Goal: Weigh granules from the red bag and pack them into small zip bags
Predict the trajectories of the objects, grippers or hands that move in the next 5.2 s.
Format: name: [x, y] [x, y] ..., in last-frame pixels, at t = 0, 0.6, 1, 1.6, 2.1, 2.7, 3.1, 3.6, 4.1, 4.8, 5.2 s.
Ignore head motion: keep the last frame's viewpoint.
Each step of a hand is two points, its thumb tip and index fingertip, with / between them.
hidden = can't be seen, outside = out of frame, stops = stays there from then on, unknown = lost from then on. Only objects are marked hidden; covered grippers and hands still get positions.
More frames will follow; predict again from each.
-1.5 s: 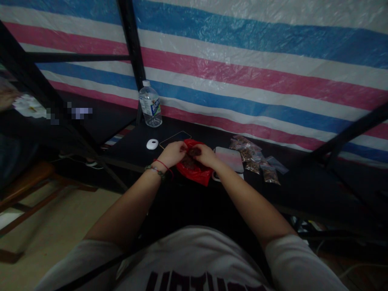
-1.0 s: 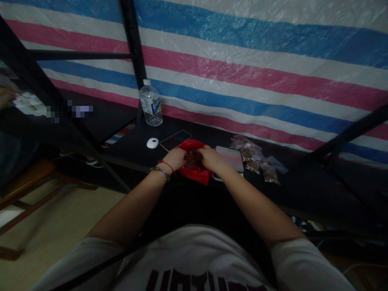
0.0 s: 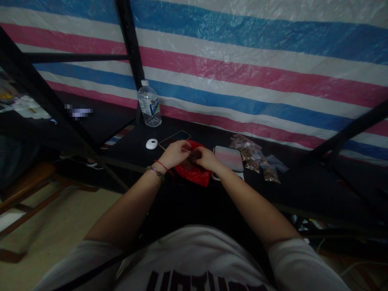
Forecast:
small zip bag of brown granules: [196, 154] [196, 154] [199, 152] [201, 147] [199, 149] [198, 152] [193, 155] [195, 154] [196, 153] stops
left hand: [189, 153]/[191, 150] [186, 155]/[186, 155] [183, 154]/[184, 154] [194, 151]/[193, 151] [197, 151]/[195, 149] [188, 154]/[188, 154] [190, 161]/[188, 159] [190, 155]/[193, 152] [189, 151]/[196, 146] [191, 162]/[192, 160] [188, 161]/[190, 159]
right hand: [195, 161]/[193, 153] [197, 157]/[195, 154] [198, 156]/[198, 150] [200, 149]/[203, 144] unknown

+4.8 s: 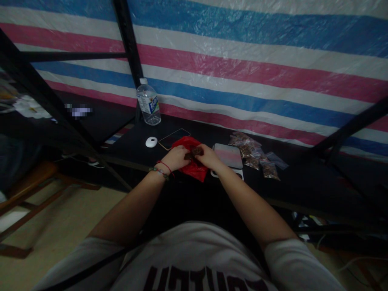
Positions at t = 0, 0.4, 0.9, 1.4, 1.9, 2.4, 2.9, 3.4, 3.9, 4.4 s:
left hand: [190, 160]/[191, 158] [188, 158]/[189, 157] [187, 160]/[188, 159] [185, 159]/[186, 158] [192, 153]/[196, 152] [181, 150]/[186, 151] [189, 155]/[193, 154] [193, 155]/[194, 155] [187, 152]/[191, 153] [188, 156]/[191, 156]

